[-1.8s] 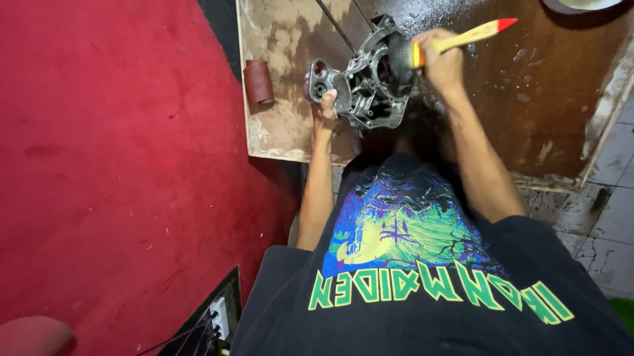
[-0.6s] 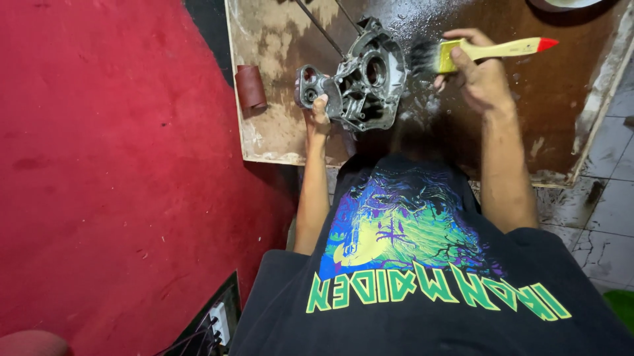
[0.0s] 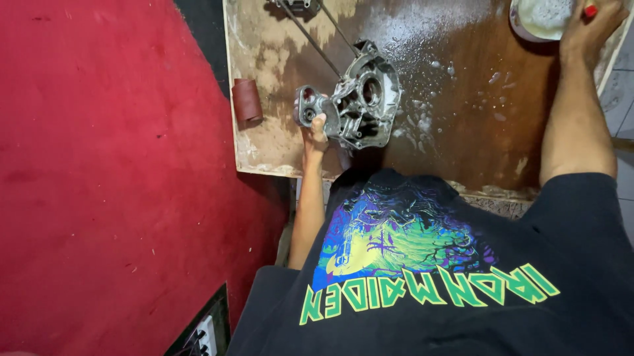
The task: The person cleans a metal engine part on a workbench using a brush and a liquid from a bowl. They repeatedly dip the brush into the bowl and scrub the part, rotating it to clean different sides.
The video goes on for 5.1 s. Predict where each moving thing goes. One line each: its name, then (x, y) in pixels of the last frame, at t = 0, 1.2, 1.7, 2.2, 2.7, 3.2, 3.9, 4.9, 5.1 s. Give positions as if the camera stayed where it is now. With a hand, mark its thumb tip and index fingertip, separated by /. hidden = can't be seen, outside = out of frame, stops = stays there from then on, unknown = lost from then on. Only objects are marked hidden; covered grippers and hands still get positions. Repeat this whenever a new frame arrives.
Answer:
yellow paintbrush with red tip: (586, 12) (607, 17) (594, 6) (551, 49) (373, 121) (391, 97) (388, 116) (400, 118) (377, 136)
left hand: (321, 115)/(319, 98) (323, 110)/(321, 93) (323, 109)/(321, 92) (318, 104)/(314, 94) (319, 110)/(317, 96) (320, 118)/(319, 99) (316, 101)/(310, 89) (313, 107)/(311, 95) (314, 121)/(314, 101)
right hand: (582, 10)/outside (606, 10)/outside (609, 8)/(598, 6) (539, 41)/(549, 31) (356, 114)/(355, 104) (364, 102)/(359, 102) (372, 120)/(371, 108) (387, 125)/(384, 116) (371, 141)/(364, 131)

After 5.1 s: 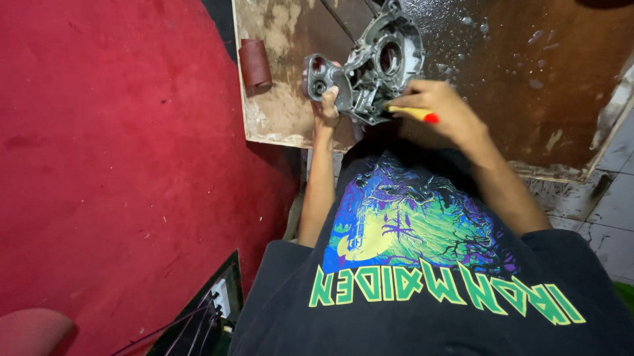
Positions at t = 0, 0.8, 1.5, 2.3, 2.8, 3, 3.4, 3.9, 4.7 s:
metal engine crankcase with long studs: (369, 69) (371, 78) (367, 79) (361, 78) (364, 76) (363, 75) (362, 79) stops
yellow paintbrush with red tip: (404, 110) (413, 108) (392, 119) (391, 112) (386, 110) (404, 111) (381, 117) (386, 120) (376, 121)
right hand: (397, 115)/(390, 103) (415, 119)/(407, 110) (404, 125)/(395, 119) (390, 119)/(388, 113) (386, 117)/(384, 111) (405, 119)/(404, 111) (389, 127)/(377, 116) (403, 122)/(386, 118) (387, 125)/(373, 118)

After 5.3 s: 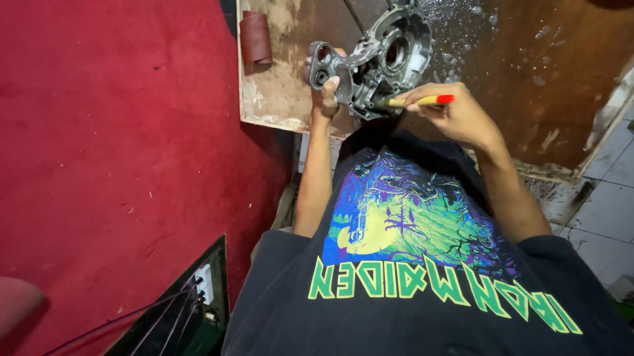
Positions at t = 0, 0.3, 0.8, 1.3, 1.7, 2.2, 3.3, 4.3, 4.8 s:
metal engine crankcase with long studs: (374, 63) (370, 60) (367, 61) (360, 53) (368, 57) (366, 55) (427, 40) (418, 47) (428, 44)
yellow paintbrush with red tip: (411, 101) (390, 106) (385, 105) (396, 101) (384, 105) (399, 100) (545, 94) (522, 59) hidden
left hand: (336, 79)/(339, 55) (331, 72)/(334, 48) (325, 68)/(327, 43) (319, 65)/(323, 44) (325, 67)/(327, 43) (322, 64)/(328, 38) (368, 45)/(390, 22) (360, 62)/(378, 55) (430, 76)/(405, 48)
right hand: (408, 112)/(401, 104) (393, 110)/(389, 101) (388, 110)/(384, 103) (397, 106)/(394, 99) (390, 108)/(382, 101) (402, 106)/(394, 97) (544, 95)/(544, 88) (526, 55)/(523, 51) unknown

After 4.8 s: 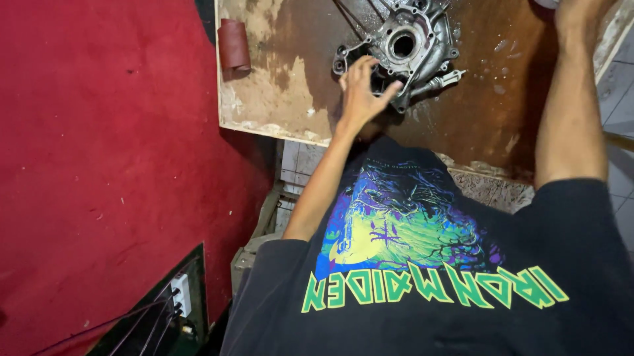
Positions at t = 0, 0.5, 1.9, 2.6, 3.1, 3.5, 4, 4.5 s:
metal engine crankcase with long studs: (395, 55) (404, 55) (399, 82) stops
yellow paintbrush with red tip: hidden hidden (471, 34) (455, 19) (470, 8) (455, 29) (462, 40) (463, 29)
left hand: (399, 85)/(375, 59) (417, 90)/(409, 55) (427, 117)/(411, 92) stops

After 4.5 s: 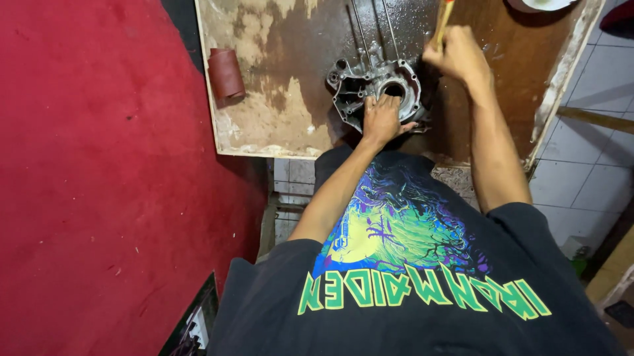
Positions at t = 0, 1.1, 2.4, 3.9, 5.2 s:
yellow paintbrush with red tip: (439, 36) (439, 36) (468, 19) (454, 48) (403, 48)
right hand: (430, 48)/(434, 48) (427, 46)/(430, 47) (457, 19)/(455, 15) (424, 58)/(428, 53) (395, 52)/(403, 52)

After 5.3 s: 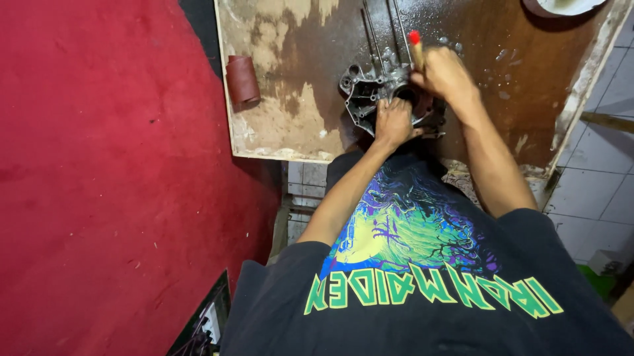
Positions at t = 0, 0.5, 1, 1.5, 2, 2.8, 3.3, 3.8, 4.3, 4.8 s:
metal engine crankcase with long studs: (393, 95) (395, 96) (395, 97) (394, 98) (392, 98) (391, 101) (388, 101) (394, 100) (407, 91) (404, 95)
yellow paintbrush with red tip: (418, 61) (434, 65) (468, 40) (466, 29) (471, 62) (493, 69) (462, 71) (488, 94) (489, 98) (489, 116)
right hand: (417, 71)/(424, 69) (428, 74)/(431, 68) (450, 50)/(455, 46) (453, 37)/(455, 36) (454, 56)/(454, 55) (470, 61)/(469, 64) (448, 65)/(449, 64) (488, 77)/(473, 74) (491, 83)/(475, 78) (482, 105)/(469, 102)

